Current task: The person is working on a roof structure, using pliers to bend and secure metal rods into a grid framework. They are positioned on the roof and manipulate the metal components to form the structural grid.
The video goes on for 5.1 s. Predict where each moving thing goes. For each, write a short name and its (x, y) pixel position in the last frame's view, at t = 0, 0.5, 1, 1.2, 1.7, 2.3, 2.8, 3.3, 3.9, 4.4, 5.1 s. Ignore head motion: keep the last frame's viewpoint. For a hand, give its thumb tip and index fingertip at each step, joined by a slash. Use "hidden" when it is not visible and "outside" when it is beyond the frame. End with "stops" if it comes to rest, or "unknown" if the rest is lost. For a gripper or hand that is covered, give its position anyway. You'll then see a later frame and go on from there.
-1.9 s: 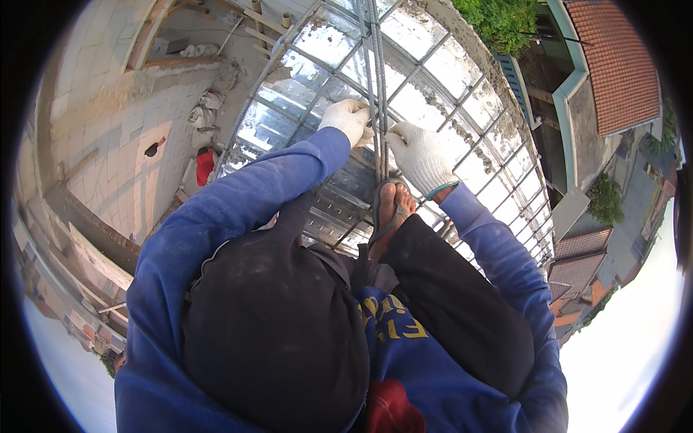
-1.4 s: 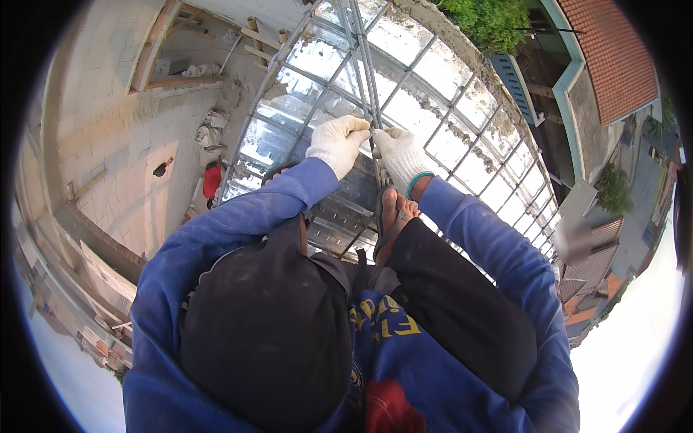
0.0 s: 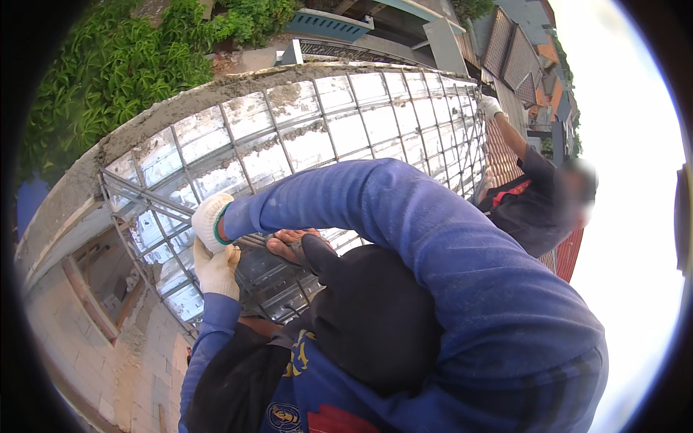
dark metal pliers: hidden hidden hidden hidden (349, 196) (349, 196) (349, 196) (349, 196) (299, 175) (240, 201) (234, 211)
thin tie wire: hidden hidden hidden hidden (215, 227) (214, 225) (216, 222) (220, 217) stops
left hand: (227, 244)/(205, 227) (222, 253)/(197, 231) (218, 250)/(195, 232) (220, 251)/(199, 233) (223, 251)/(202, 229) (214, 233)/(204, 221) (208, 223)/(215, 218) (211, 229)/(208, 226) (212, 225)/(217, 218) (222, 216)/(223, 206) (225, 212)/(226, 203)
right hand: (214, 243)/(211, 234) (209, 242)/(205, 234) (218, 245)/(209, 240) (227, 242)/(215, 240) (219, 217)/(214, 217) (230, 226)/(229, 221) (216, 227)/(228, 222) (360, 197)/(365, 174) (320, 186)/(319, 175) (264, 183)/(238, 179) (251, 206)/(247, 194)

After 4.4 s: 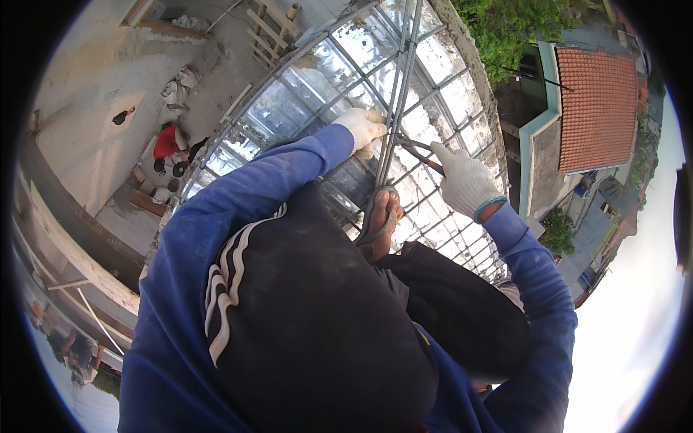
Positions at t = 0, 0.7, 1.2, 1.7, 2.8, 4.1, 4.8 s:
dark metal pliers: (423, 155) (412, 151) (414, 154) (418, 170) (421, 164) (416, 155) (420, 155)
right hand: (450, 177)/(440, 147) (425, 168)/(431, 160) (432, 183)/(442, 155) (423, 178)/(425, 193) (427, 179)/(424, 192) (426, 184)/(440, 187) (442, 195)/(456, 184)

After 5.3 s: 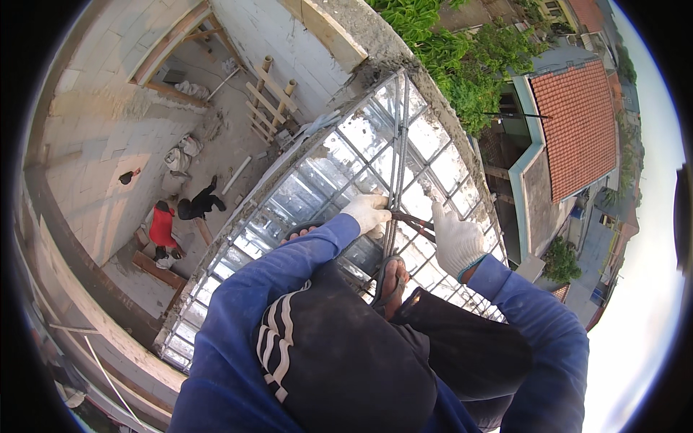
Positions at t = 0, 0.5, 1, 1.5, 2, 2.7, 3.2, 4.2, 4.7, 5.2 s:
dark metal pliers: (417, 224) (418, 240) (412, 245) (414, 241) (418, 245) (417, 239) (413, 252) (400, 258) (391, 266) (392, 271)
left hand: (389, 214)/(393, 207) (387, 205)/(388, 202) (382, 208)/(390, 204) (383, 213)/(390, 205) (411, 213)/(413, 218) (406, 215)/(411, 228) (403, 224)/(401, 235) (390, 241)/(382, 247) (380, 243)/(378, 251) (379, 241)/(378, 246)
right hand: (441, 242)/(444, 219) (418, 259)/(419, 262) (414, 256)/(411, 261) (414, 254)/(416, 263) (421, 273)/(440, 253) (426, 262)/(434, 235) (419, 270)/(417, 262) (408, 275)/(402, 251) (403, 288)/(389, 275) (395, 287)/(375, 277)

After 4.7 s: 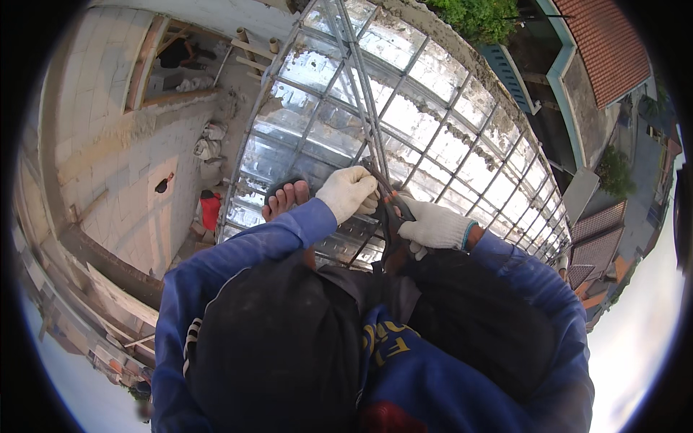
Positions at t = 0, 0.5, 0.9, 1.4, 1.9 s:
dark metal pliers: (392, 206) (391, 212) (383, 205) (396, 193) (391, 190)
left hand: (374, 180)/(376, 189) (372, 178)/(375, 184) (360, 171)/(368, 176) (374, 168)/(381, 172) (377, 174)/(382, 182)
right hand: (407, 231)/(394, 216) (393, 232)/(375, 221) (394, 211)/(382, 201) (391, 209)/(389, 193) (384, 202)/(394, 207)

